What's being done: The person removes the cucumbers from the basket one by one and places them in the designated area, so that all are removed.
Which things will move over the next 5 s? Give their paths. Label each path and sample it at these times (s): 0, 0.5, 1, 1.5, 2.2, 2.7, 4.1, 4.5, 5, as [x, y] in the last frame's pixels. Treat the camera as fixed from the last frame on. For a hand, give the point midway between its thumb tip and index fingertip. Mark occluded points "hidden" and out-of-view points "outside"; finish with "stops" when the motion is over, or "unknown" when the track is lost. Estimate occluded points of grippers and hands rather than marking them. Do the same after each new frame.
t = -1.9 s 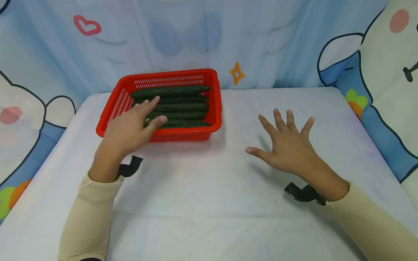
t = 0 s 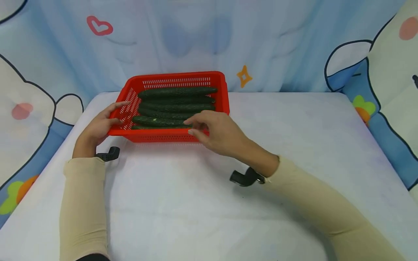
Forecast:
long dark green cucumber: [172, 128] [172, 128] [170, 128] [171, 128] [171, 128] [172, 126] [164, 109] [164, 105] [171, 106]
right hand: [201, 129] [181, 125] [182, 126] [184, 127] [185, 127] [182, 128] [177, 111] [176, 106] [184, 107]

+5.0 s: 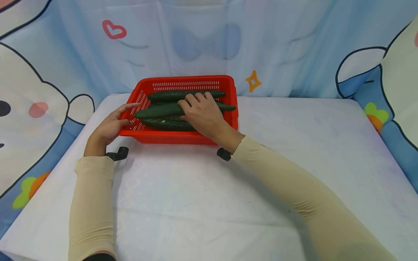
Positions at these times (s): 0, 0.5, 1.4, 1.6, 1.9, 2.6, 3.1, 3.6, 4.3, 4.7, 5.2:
long dark green cucumber: [184, 109] [196, 104] [250, 86] [263, 81] [282, 79] [283, 98] [282, 104] stops
right hand: [193, 110] [201, 106] [254, 86] [266, 81] [284, 78] [289, 96] [287, 101] [288, 103] [285, 94] [265, 93] [221, 118]

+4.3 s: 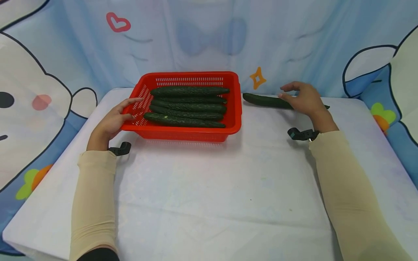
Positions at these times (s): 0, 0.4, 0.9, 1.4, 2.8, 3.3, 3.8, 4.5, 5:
right hand: [290, 92] [270, 91] [225, 115] [202, 123] [206, 127] [209, 127] [208, 126] [203, 119] [199, 116]

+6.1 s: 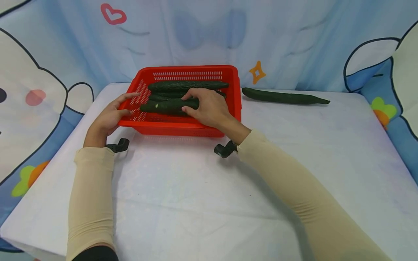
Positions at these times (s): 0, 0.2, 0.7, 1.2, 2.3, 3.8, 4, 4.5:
green cucumber with a pale spot: [183, 107] [183, 103] [184, 100] [192, 107] [199, 113] [295, 93] [290, 98] [285, 105]
right hand: [195, 105] [195, 103] [199, 100] [212, 107] [224, 115] [314, 91] [306, 98] [302, 104]

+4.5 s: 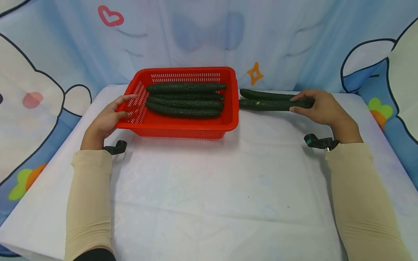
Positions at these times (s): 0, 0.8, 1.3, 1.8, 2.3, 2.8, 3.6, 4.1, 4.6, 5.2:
right hand: [300, 105] [301, 105] [301, 108] [302, 107] [304, 104] [297, 97] [254, 105] [222, 111] [207, 115] [207, 117]

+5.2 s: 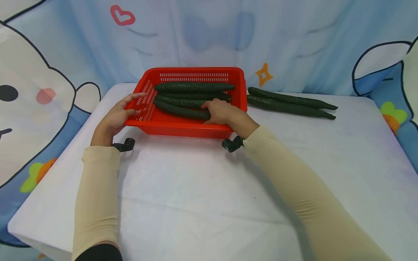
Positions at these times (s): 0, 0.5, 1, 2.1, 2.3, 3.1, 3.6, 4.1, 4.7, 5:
slightly curved green cucumber: [190, 113] [188, 118] [188, 118] [189, 115] [190, 114] [190, 110] [190, 110] [190, 106] [189, 101] [189, 101]
right hand: [215, 117] [218, 124] [220, 124] [211, 116] [210, 115] [208, 109] [208, 109] [208, 107] [207, 103] [208, 102]

